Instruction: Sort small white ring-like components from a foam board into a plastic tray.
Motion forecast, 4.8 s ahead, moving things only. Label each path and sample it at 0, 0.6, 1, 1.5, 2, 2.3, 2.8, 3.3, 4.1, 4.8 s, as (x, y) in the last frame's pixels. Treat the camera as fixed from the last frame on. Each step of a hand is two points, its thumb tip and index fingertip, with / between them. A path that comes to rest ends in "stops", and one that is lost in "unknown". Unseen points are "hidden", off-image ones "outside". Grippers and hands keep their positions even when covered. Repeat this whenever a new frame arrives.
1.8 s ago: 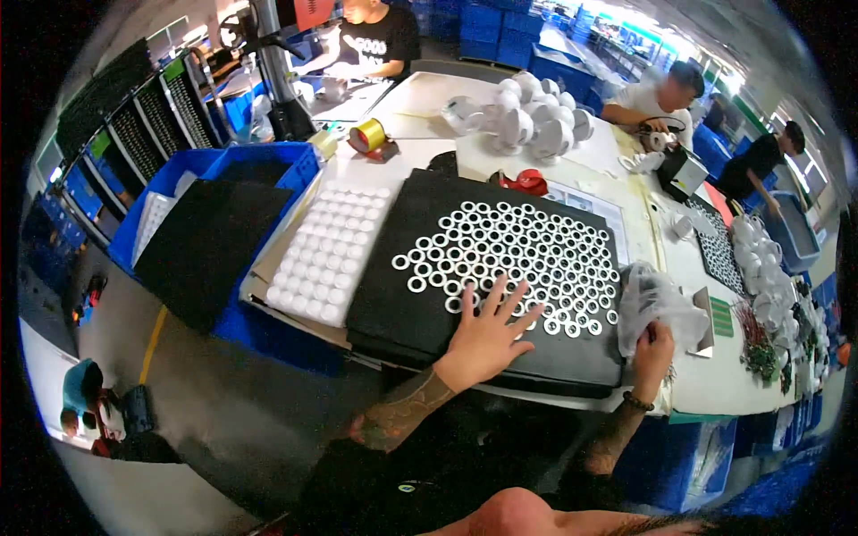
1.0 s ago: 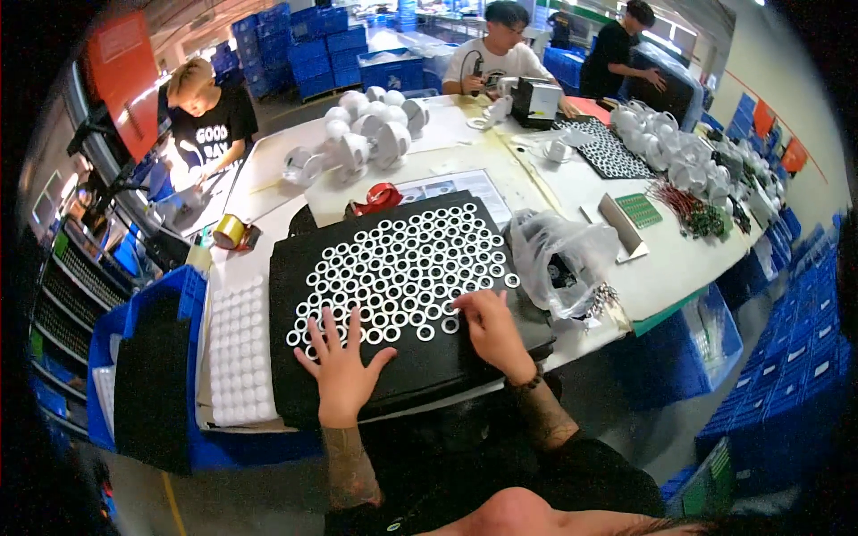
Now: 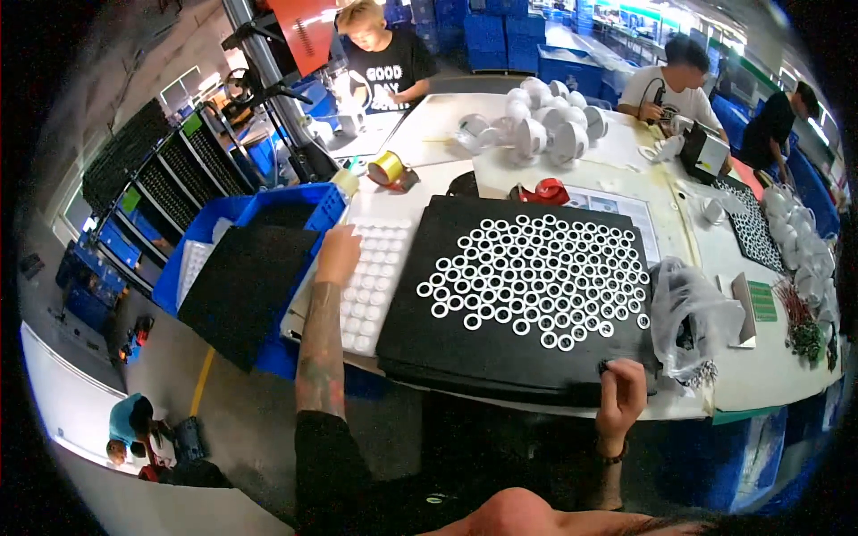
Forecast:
white plastic ring: hidden hidden hidden hidden (517, 360) (523, 358) (506, 357) (504, 343) stops
small black round insert: (605, 366) (605, 375) (573, 367) (549, 356) (521, 352) hidden hidden hidden hidden hidden
left hand: (366, 234)/(361, 231) (383, 216)/(381, 219) (374, 216)/(372, 217) (380, 217)/(378, 223) (515, 353)/(517, 349) (517, 348)/(517, 344) (506, 353)/(509, 337) (497, 341)/(503, 323) (406, 217)/(400, 219) (414, 217)/(410, 220)
right hand: (616, 370)/(619, 361) (606, 383)/(619, 367) (579, 379)/(588, 364) (561, 370)/(566, 353) (536, 360)/(539, 351) (535, 360)/(538, 349) (523, 358)/(526, 336) (712, 321)/(719, 315) (699, 337)/(704, 328) (701, 337)/(707, 334)

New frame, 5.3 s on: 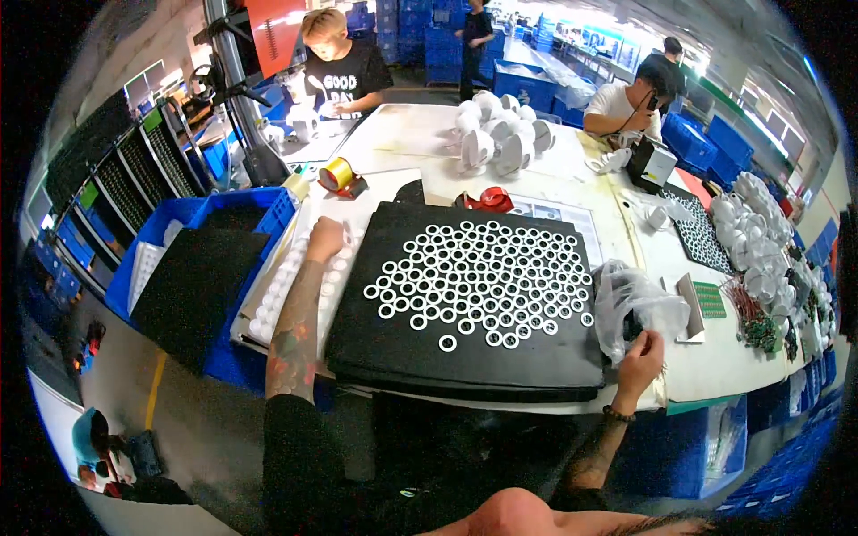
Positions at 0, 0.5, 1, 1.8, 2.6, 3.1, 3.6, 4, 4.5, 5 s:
white plastic ring: hidden hidden (457, 359) (462, 372) (480, 358) stops
small black round insert: hidden (555, 354) (475, 356) hidden hidden hidden hidden hidden hidden hidden
small black round insert: hidden hidden hidden hidden hidden hidden (637, 348) (569, 369) (524, 376) (476, 373)
left hand: (349, 225)/(343, 224) (385, 285)/(386, 274) (460, 351)/(462, 341) (467, 364)/(466, 357) (320, 235)/(315, 239) (315, 231)/(315, 234) (320, 233)/(321, 231) (324, 231)/(322, 234) (321, 232)/(319, 236) (298, 232)/(296, 235)
right hand: (650, 330)/(651, 328) (572, 353)/(571, 346) (494, 355)/(494, 345) (483, 367)/(481, 358) (565, 354)/(568, 345) (631, 324)/(634, 320) (646, 352)/(652, 347) (579, 370)/(582, 365) (535, 380)/(541, 376) (489, 379)/(496, 359)

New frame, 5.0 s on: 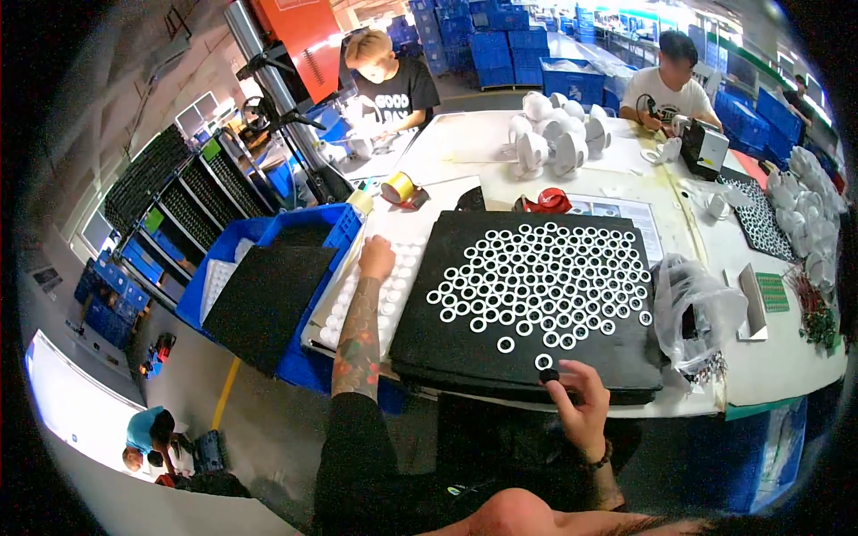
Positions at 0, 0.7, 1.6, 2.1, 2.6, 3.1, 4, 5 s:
white plastic ring: hidden (531, 366) (549, 367) (554, 373) (597, 355) stops
left hand: (392, 240)/(389, 243) (532, 360)/(531, 355) (546, 365)/(550, 356) (554, 366)/(560, 358) (532, 349)/(534, 340) (410, 271)/(405, 271) (414, 232)/(408, 233) (403, 230)/(399, 228)
right hand: (561, 381)/(570, 362) (546, 368)/(552, 354) (566, 364)/(569, 355) (572, 375)/(572, 364) (622, 353)/(623, 347) (606, 362)/(611, 349) (721, 339)/(723, 333) (721, 341)/(721, 333)

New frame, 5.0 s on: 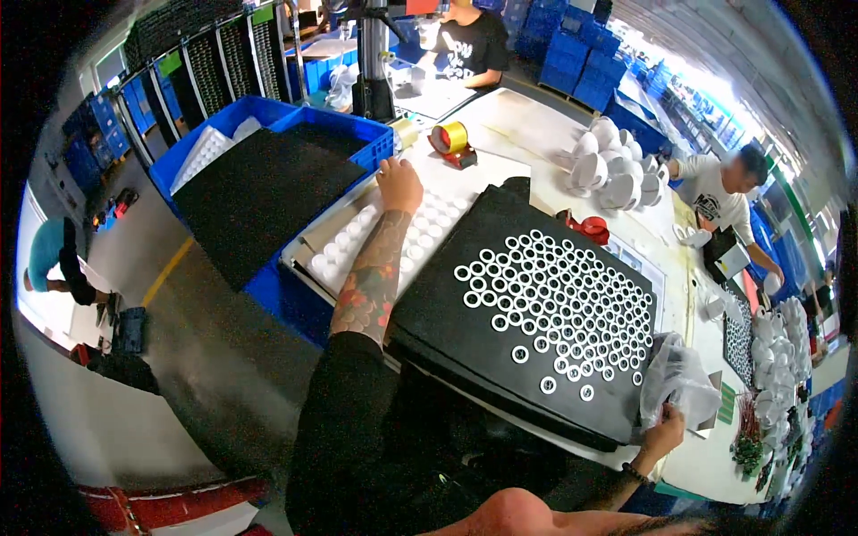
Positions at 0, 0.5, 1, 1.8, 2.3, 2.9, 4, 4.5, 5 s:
white plastic ring: hidden hidden hidden (542, 373) (521, 372) (466, 316) (459, 316) stops
small black round insert: hidden hidden hidden hidden hidden hidden (676, 406) (647, 416) (614, 408)
left hand: (419, 171)/(415, 168) (415, 176)/(414, 170) (404, 165)/(399, 168) (542, 364)/(542, 358) (524, 364)/(528, 352) (467, 306)/(469, 302) (470, 200)/(461, 192) (469, 204)/(461, 199) (451, 194)/(446, 186)
right hand: (670, 409)/(673, 402) (671, 403)/(675, 398) (679, 406)/(684, 400) (554, 381)/(562, 369) (539, 374)/(540, 365) (657, 390)/(657, 387) (684, 415)/(689, 408) (654, 423)/(659, 413) (628, 416)/(631, 406)

